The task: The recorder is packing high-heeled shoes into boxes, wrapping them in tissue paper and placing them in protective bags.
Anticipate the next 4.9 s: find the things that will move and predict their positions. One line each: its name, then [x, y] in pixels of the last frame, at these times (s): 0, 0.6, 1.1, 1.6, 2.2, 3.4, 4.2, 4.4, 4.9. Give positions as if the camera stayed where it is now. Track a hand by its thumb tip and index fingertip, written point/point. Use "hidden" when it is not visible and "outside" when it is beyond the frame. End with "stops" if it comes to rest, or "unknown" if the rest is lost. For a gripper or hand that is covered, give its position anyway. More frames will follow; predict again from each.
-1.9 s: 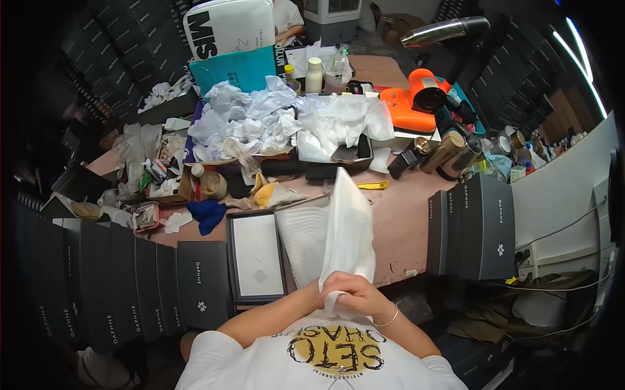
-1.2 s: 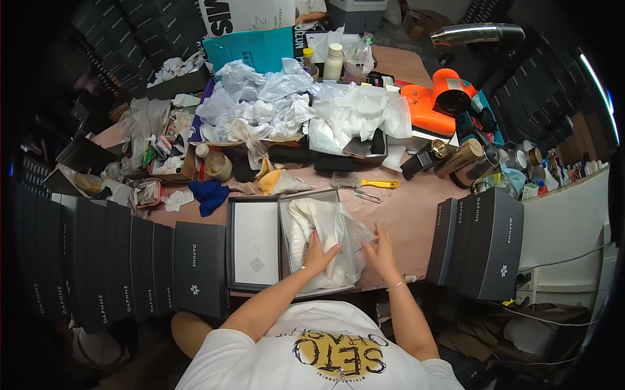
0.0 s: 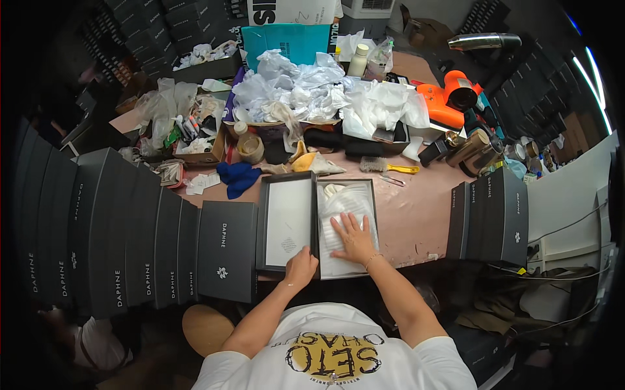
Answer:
gray Daphne shoebox lid: [288, 222] [349, 226] [466, 214] [533, 209] [530, 202] stops
gray shoebox base: [348, 229] [344, 232] [446, 220] [510, 210] stops
gray Daphne shoebox lid: [227, 250] [227, 250] [227, 250] [227, 250] [227, 250] [227, 250] [247, 252] [317, 236] [336, 215]
gray shoebox base: [230, 254] [230, 254] [230, 254] [230, 254] [230, 254] [230, 254] [253, 254] [318, 241] [338, 222]
left hand: [312, 256]/[307, 251] [322, 237]/[313, 231] [401, 240]/[401, 224] [478, 233]/[464, 222] [471, 235]/[447, 235] [477, 259]/[462, 228] [233, 278]/[216, 268] [297, 254]/[291, 253] [302, 224]/[303, 236]
right hand: [334, 253]/[334, 221] [364, 221]/[372, 222] [474, 238]/[476, 215] [544, 224]/[532, 224] [520, 243]/[510, 238] [489, 278]/[485, 276] [268, 254]/[282, 252] [340, 241]/[346, 244] [377, 219]/[367, 224]

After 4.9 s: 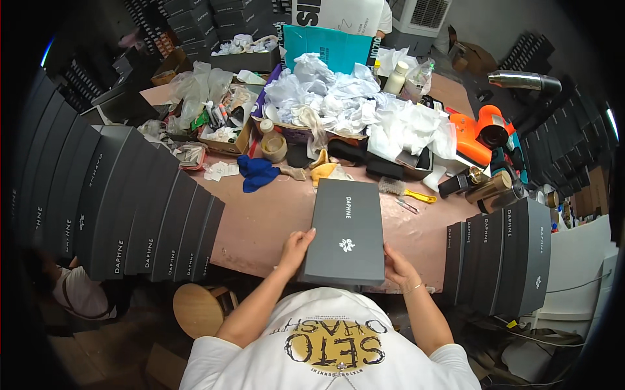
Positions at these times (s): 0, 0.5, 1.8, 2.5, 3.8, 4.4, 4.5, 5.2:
gray Daphne shoebox lid: [347, 229] [258, 225] [250, 224] stops
white ribbed foam sheet: hidden [279, 224] [279, 224] [279, 224] [292, 223] [285, 222] [288, 220] [285, 217]
cream satin high-heeled shoe: hidden hidden [325, 214] [335, 249] [417, 248] stops
white protective shoe bag: hidden hidden [329, 212] [334, 244] [417, 248] stops
white paper hang tag: hidden hidden [323, 237] [300, 238] [331, 231] [331, 231] [331, 231] hidden
left hand: [311, 231]/[310, 242] [247, 213]/[245, 207] [322, 230]/[323, 223] [301, 217]/[304, 215] [308, 229]/[305, 221] [316, 233]/[310, 219] [315, 235]/[309, 219] [315, 246]/[307, 222]
right hand: [385, 242]/[374, 245] [358, 260]/[365, 245] [327, 250]/[327, 237] [354, 247]/[345, 240] [359, 215]/[361, 208] [338, 246]/[337, 234] [343, 248]/[344, 234] [370, 244]/[371, 240]

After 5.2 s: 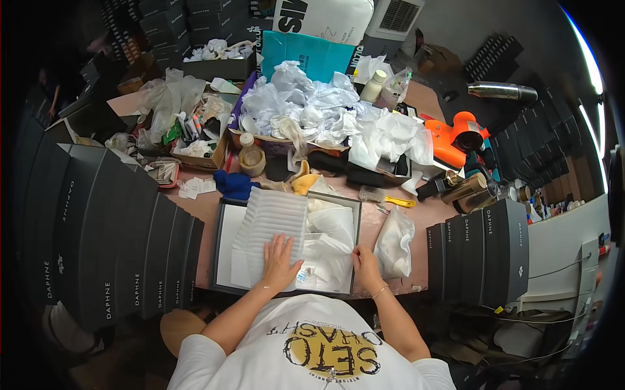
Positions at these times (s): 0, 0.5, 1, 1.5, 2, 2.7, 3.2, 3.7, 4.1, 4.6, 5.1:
white ribbed foam sheet: [273, 237] [325, 246] [333, 248] [336, 242] stops
cream satin high-heeled shoe: [330, 234] [330, 234] [330, 234] [324, 234] [334, 226] [299, 234] [352, 255] [421, 225] [315, 275] [301, 261] [298, 242]
white protective shoe bag: [330, 234] [330, 234] [330, 234] [326, 234] [337, 230] [299, 233] [336, 225] [309, 230] [318, 224] stops
crumpled tissue wad: hidden hidden hidden hidden hidden hidden hidden hidden [312, 248] [297, 253] hidden
left hand: [301, 261]/[291, 238] [310, 250]/[296, 229] [308, 245]/[302, 222] [311, 249]/[306, 226] [315, 265]/[314, 264] [278, 225]/[291, 220] [274, 193]/[284, 199] [331, 250]/[326, 257] [311, 271]/[317, 269] [292, 263]/[285, 249] [281, 244]/[297, 247]
right hand: [355, 253]/[355, 249] [379, 283]/[376, 282] [371, 253]/[376, 236] [335, 239]/[346, 215] [356, 222]/[357, 200] [314, 277]/[311, 259] [337, 278]/[339, 256] [385, 263]/[394, 246] [347, 254]/[337, 241] [313, 257]/[312, 246] [300, 244]/[296, 239]

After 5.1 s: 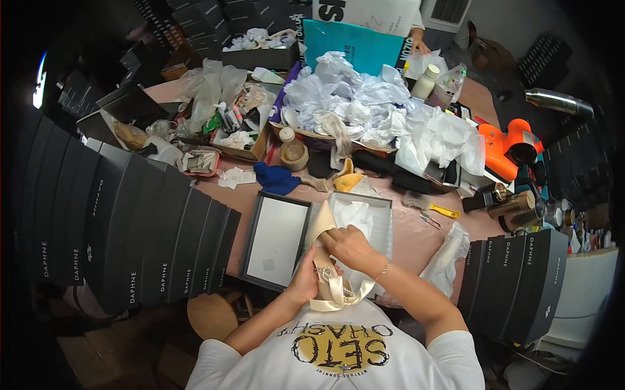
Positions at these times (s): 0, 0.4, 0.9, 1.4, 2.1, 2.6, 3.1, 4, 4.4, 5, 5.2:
cream satin high-heeled shoe: [325, 255] [318, 263] [346, 284] [328, 297] [340, 297] [327, 283] [311, 264] [335, 275] [321, 272] [341, 289] [367, 297]
crumpled tissue wad: hidden hidden hidden hidden hidden hidden hidden hidden [361, 236] [340, 257] [357, 253]
white toe pad insert: [327, 237] [346, 234] [353, 227] [353, 227] [353, 227] [353, 227] [348, 229] [329, 232] [322, 246] hidden hidden
left hand: [314, 245]/[330, 249] [292, 243]/[319, 247] [307, 228]/[330, 231] [307, 224]/[318, 223] [321, 222]/[332, 220] [301, 248]/[319, 245] [292, 243]/[317, 243] [320, 252]/[336, 256] [311, 250]/[328, 256] [324, 255]/[338, 257] [338, 258]/[349, 258]
right hand: [334, 246]/[331, 241] [351, 252]/[354, 246] [307, 253]/[311, 240] [300, 259]/[306, 260] [314, 258]/[320, 237] [307, 250]/[311, 244] [354, 237]/[355, 229] [326, 242]/[326, 229] [353, 247]/[357, 233] [341, 264]/[348, 249] [349, 259]/[368, 234]

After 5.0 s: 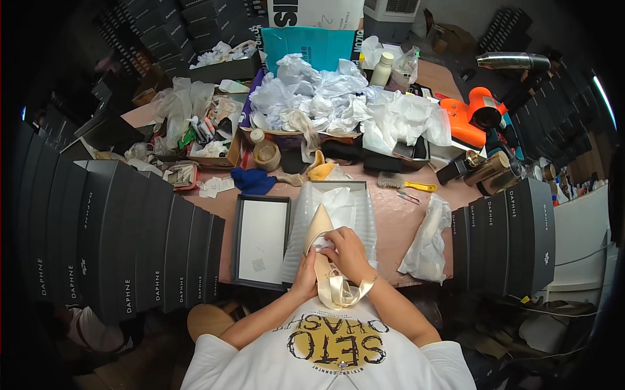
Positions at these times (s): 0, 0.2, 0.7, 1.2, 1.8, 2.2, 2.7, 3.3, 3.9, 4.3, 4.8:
cream satin high-heeled shoe: [427, 240] [427, 240] [428, 241] [332, 238] [291, 238] [319, 221] [335, 258] [316, 261] [310, 256] [306, 253] [313, 247]
white protective shoe bag: [427, 240] [427, 240] [428, 241] [331, 232] [286, 236] [256, 216] [268, 206] stops
cream satin high-heeled shoe: [324, 258] [338, 255] [333, 228] stops
crumpled tissue wad: [324, 243] [340, 237] hidden hidden hidden hidden hidden hidden hidden hidden hidden
crumpled tissue wad: hidden hidden hidden hidden hidden [334, 217] [350, 238] [310, 244] [341, 220] hidden hidden
white toe pad insert: hidden hidden hidden hidden hidden hidden hidden hidden [304, 241] [333, 241] [341, 210]
left hand: [309, 244]/[323, 245] [323, 244]/[334, 244] [350, 257]/[349, 243] [312, 242]/[313, 231] [240, 226]/[253, 222] [186, 209]/[200, 197] [305, 225]/[315, 219] [291, 241]/[319, 241] [286, 237]/[315, 238] [281, 239]/[309, 239] [292, 228]/[311, 228]
right hand: [326, 249]/[330, 233] [334, 242]/[347, 216] [417, 257]/[424, 254] [357, 227]/[355, 207] [336, 247]/[334, 214] [366, 212]/[355, 212] [376, 208]/[369, 214] [316, 252]/[320, 246] [331, 233]/[332, 224] [332, 248]/[336, 244] [295, 231]/[303, 232]

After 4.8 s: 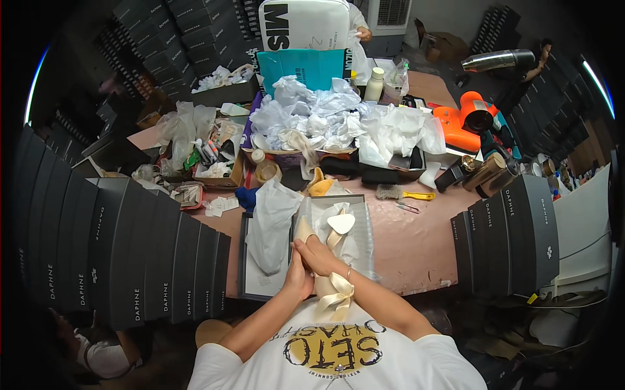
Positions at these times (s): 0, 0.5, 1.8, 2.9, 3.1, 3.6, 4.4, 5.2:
cream satin high-heeled shoe: [314, 258] [318, 259] [308, 258] [314, 265] [321, 265] [328, 274] [319, 264] [321, 264]
crumpled tissue wad: hidden hidden hidden hidden hidden hidden [357, 245] [317, 254]
white toe pad insert: [341, 223] [341, 223] [337, 211] [308, 251] [309, 251] [311, 252] [314, 252] hidden
left hand: [294, 241]/[313, 242] [301, 220]/[305, 217] [279, 243]/[309, 242] [308, 253]/[321, 255] [310, 251]/[323, 246] [315, 261]/[328, 258] [305, 251]/[329, 256] [307, 252]/[325, 248]
right hand: [296, 244]/[305, 246] [293, 258]/[300, 244] [333, 227]/[334, 217] [347, 253]/[345, 245] [321, 266]/[317, 258] [326, 261]/[307, 231] [353, 250]/[356, 240] [321, 265]/[318, 253]

